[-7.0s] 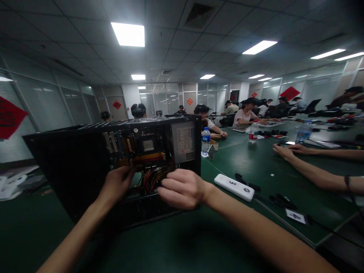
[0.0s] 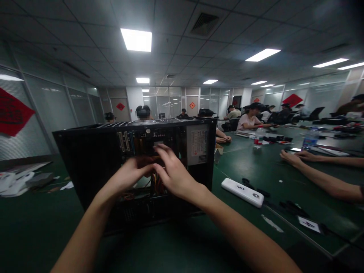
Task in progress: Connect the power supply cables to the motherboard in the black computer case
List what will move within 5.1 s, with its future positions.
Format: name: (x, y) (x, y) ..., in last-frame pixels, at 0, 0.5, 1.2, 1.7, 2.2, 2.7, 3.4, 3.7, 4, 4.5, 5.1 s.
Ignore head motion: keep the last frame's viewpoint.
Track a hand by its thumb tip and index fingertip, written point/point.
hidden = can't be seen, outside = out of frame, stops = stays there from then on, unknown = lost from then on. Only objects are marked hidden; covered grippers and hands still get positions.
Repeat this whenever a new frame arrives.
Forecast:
left hand: (156, 165)/(157, 164) (153, 168)/(155, 161) (158, 170)/(162, 163) (154, 172)/(159, 164) (153, 171)/(156, 169) (155, 172)/(158, 171) stops
right hand: (153, 166)/(147, 152) (160, 163)/(155, 157) (164, 160)/(157, 158) (163, 169)/(155, 163) (172, 173)/(170, 172) (171, 174)/(169, 173) stops

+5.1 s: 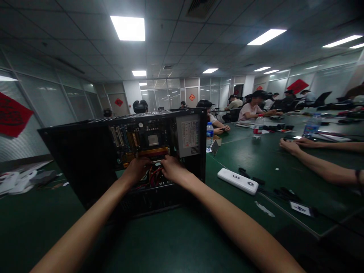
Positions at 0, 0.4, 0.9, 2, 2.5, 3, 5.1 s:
bundle of multicolored power supply cables: (155, 175) (154, 174) (152, 175) (150, 176) (151, 175) (152, 174) (143, 177)
left hand: (149, 166)/(154, 166) (150, 166)/(153, 165) (149, 166)/(153, 165) (150, 166)/(153, 166) (151, 164)/(154, 164) (151, 165)/(154, 166) (135, 182)/(134, 177)
right hand: (164, 169)/(163, 167) (163, 169)/(162, 167) (162, 167)/(158, 166) (160, 164)/(159, 164) (160, 163)/(160, 163) (164, 163)/(162, 164) (186, 161)/(182, 160)

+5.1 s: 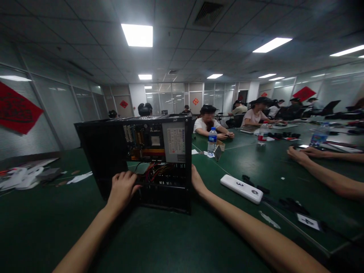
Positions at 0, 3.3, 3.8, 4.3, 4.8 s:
black computer case: (140, 163) (132, 168) (141, 170) (140, 167) (139, 167)
bundle of multicolored power supply cables: (155, 172) (155, 172) (155, 172) (159, 177) (148, 186)
left hand: (138, 183)/(137, 179) (141, 194)/(132, 192) (153, 195)/(151, 193) (153, 189)/(157, 186) (152, 173)/(153, 175)
right hand: (189, 165)/(184, 164) (184, 165)/(178, 168) unknown

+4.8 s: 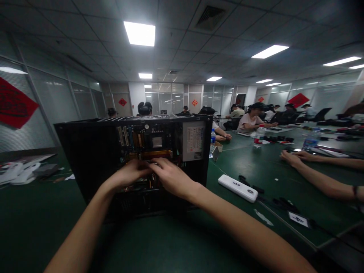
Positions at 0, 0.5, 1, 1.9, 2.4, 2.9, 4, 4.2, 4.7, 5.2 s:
left hand: (154, 171)/(154, 173) (154, 183)/(158, 181) (155, 172)/(155, 170) (154, 168)/(156, 160) (153, 165)/(157, 159) (153, 168)/(155, 167) stops
right hand: (160, 174)/(148, 168) (164, 171)/(159, 172) (165, 172)/(157, 168) (173, 166)/(171, 167) (171, 169)/(170, 170) (170, 170)/(170, 170) (162, 165)/(160, 165) (163, 165)/(161, 164) (163, 165)/(161, 164) (165, 166)/(165, 167)

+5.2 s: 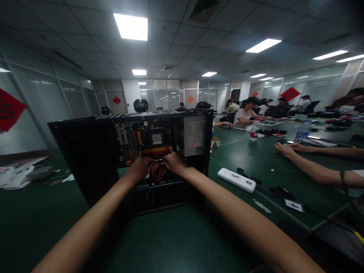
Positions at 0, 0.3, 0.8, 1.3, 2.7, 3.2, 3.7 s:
left hand: (154, 163)/(156, 165) (154, 163)/(156, 164) (154, 163)/(157, 164) (153, 164)/(153, 166) (149, 189)/(139, 186) (148, 187)/(141, 178) (151, 189)/(144, 172)
right hand: (165, 161)/(165, 163) (167, 161)/(165, 162) (167, 162)/(166, 163) (166, 161)/(166, 163) (200, 156)/(206, 141) (203, 148)/(191, 147) unknown

